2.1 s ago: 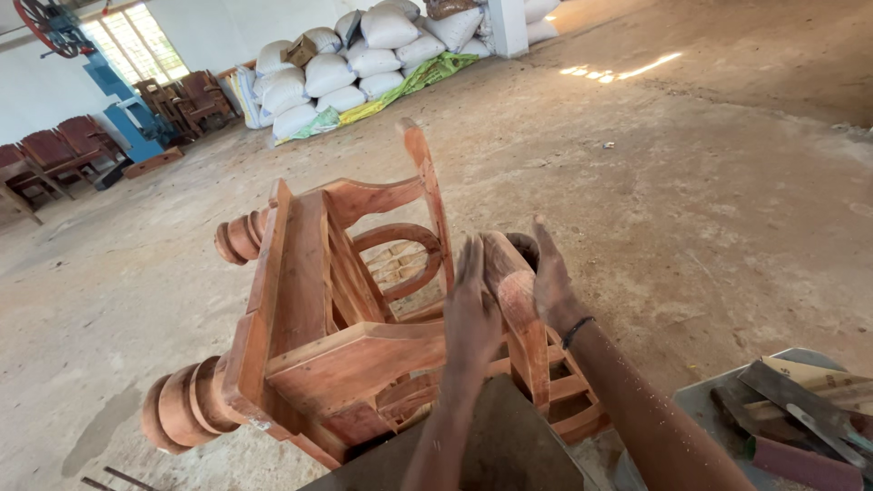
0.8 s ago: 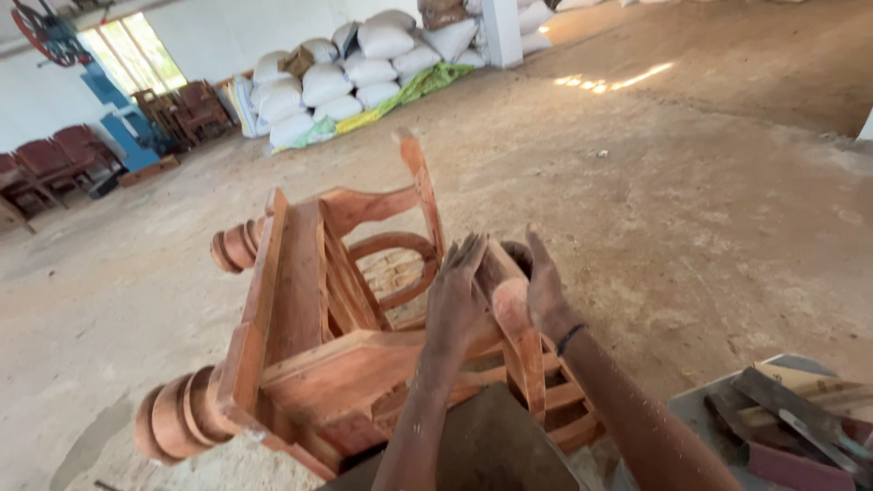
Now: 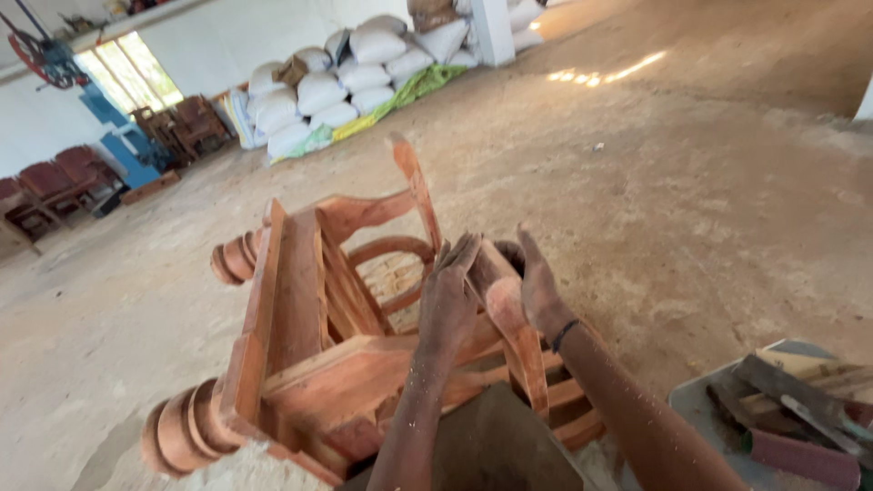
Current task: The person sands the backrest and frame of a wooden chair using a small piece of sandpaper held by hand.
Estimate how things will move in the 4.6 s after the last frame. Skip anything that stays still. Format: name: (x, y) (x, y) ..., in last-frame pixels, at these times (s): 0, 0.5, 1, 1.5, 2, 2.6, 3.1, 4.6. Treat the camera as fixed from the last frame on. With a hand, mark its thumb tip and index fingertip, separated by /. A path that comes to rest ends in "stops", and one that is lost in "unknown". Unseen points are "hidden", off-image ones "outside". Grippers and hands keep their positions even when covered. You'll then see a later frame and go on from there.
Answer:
small folded piece of sandpaper: (468, 250) hidden hidden hidden hidden hidden hidden (475, 318)
left hand: (467, 276)/(477, 235) (456, 293)/(475, 235) (474, 325)/(492, 263) (488, 309)/(487, 262) (474, 308)/(471, 249) (483, 319)/(469, 265) (492, 339)/(477, 281) (473, 326)/(470, 316)
right hand: (525, 230)/(485, 250) (526, 215)/(482, 236) (525, 219)/(481, 238) (531, 228)/(484, 241) (527, 230)/(484, 249) (528, 222)/(489, 243) (524, 224)/(483, 250) (558, 247)/(547, 240)

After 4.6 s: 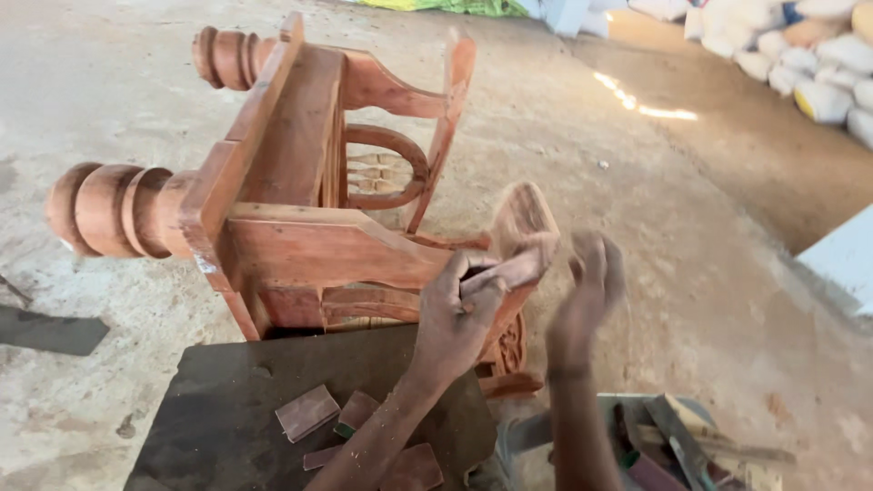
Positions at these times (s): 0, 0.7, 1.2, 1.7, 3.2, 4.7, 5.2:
small folded piece of sandpaper: (499, 273) (551, 231) (515, 237) (513, 224) (499, 268) (494, 280) (502, 273)
left hand: (495, 280)/(492, 268) (384, 217)/(355, 190) (372, 231)/(338, 220) (368, 231)/(340, 212) (366, 221)/(335, 198) (355, 216)/(331, 201) (359, 219)/(332, 195)
right hand: (600, 244)/(588, 232) (546, 220)/(549, 217) (508, 230)/(525, 243) (514, 227)/(525, 264) (495, 254)/(509, 284) (482, 264)/(503, 290) (488, 265)/(505, 287)

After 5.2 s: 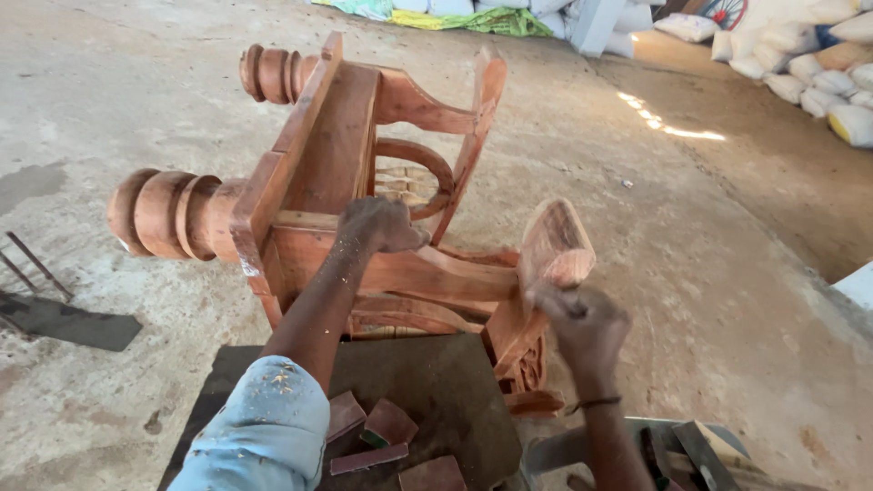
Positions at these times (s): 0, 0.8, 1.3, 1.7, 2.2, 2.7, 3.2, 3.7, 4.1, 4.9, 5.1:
small folded piece of sandpaper: (552, 293) (538, 302) (534, 301) (541, 289) (549, 277) (580, 242) (551, 278) (565, 279) (546, 282) (559, 288) (573, 266)
left hand: (421, 235)/(396, 213) (420, 229)/(394, 213) (422, 232)/(397, 208) (421, 234)/(396, 215) (419, 239)/(393, 218) (422, 241)/(395, 233) (421, 245)/(390, 244) (421, 241)/(390, 243) (420, 239)/(388, 240) (421, 243)/(388, 243) (422, 249)/(390, 247)
right hand: (539, 285)/(555, 306) (525, 296)/(541, 303) (527, 282)/(541, 298) (535, 276)/(549, 303) (548, 264)/(551, 283) (570, 251)/(576, 287) (552, 276)/(555, 298) (565, 258)/(566, 285) (546, 260)/(549, 298) (554, 269)/(551, 297) (564, 266)/(563, 309)

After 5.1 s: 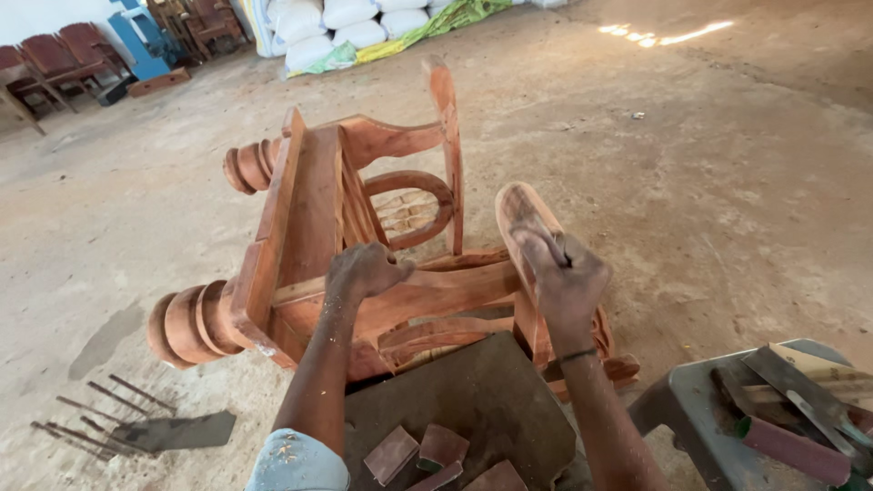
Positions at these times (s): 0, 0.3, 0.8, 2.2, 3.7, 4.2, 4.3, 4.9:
small folded piece of sandpaper: (542, 237) (536, 227) (542, 270) (543, 253) (546, 245) (542, 246) (542, 246) (541, 256)
right hand: (533, 240)/(548, 281) (527, 231)/(548, 272) (527, 239)/(530, 255) (535, 241)/(538, 275) (533, 241)/(550, 285) (531, 242)/(546, 284) stops

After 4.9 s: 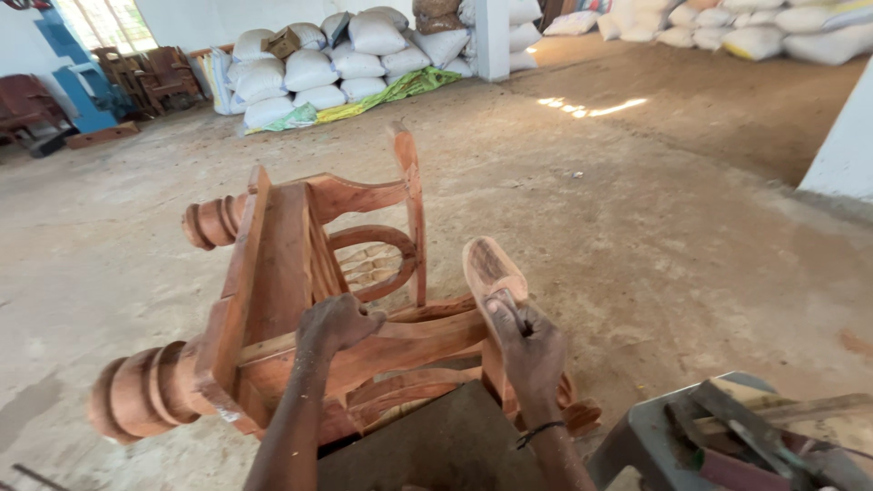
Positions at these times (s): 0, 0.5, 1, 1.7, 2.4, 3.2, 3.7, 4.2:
small folded piece of sandpaper: (506, 307) (525, 197) (462, 220) (451, 227) (456, 216) (460, 226) stops
left hand: (380, 317)/(354, 334) (384, 319)/(357, 314) (384, 314)/(362, 318) (383, 315)/(360, 322) (385, 314)/(365, 302) (349, 261)/(351, 266) (381, 297)/(343, 265) (383, 299)/(348, 270)
right hand: (497, 305)/(508, 335) (536, 196)/(553, 243) (456, 218)/(482, 243) (440, 229)/(479, 246) (454, 220)/(471, 214) (459, 228)/(480, 245) (449, 231)/(477, 247) (457, 233)/(480, 250)

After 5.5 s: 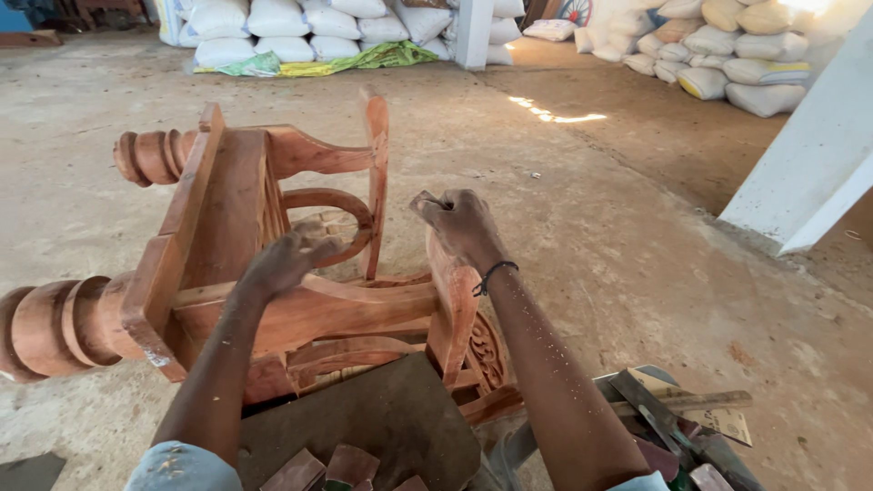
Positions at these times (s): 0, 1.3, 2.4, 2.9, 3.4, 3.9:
small folded piece of sandpaper: (426, 203) (420, 196) (493, 187) (477, 228) (475, 242) (482, 257)
left hand: (336, 242)/(315, 226) (334, 273)/(318, 262) (338, 279)/(323, 274) (338, 282)/(326, 278) (338, 282)/(322, 279) (338, 277)/(322, 269)
right hand: (418, 206)/(443, 226) (416, 201)/(439, 225) (486, 191)/(487, 190) (477, 237)/(482, 214) (478, 268)/(479, 225) (474, 281)/(492, 233)

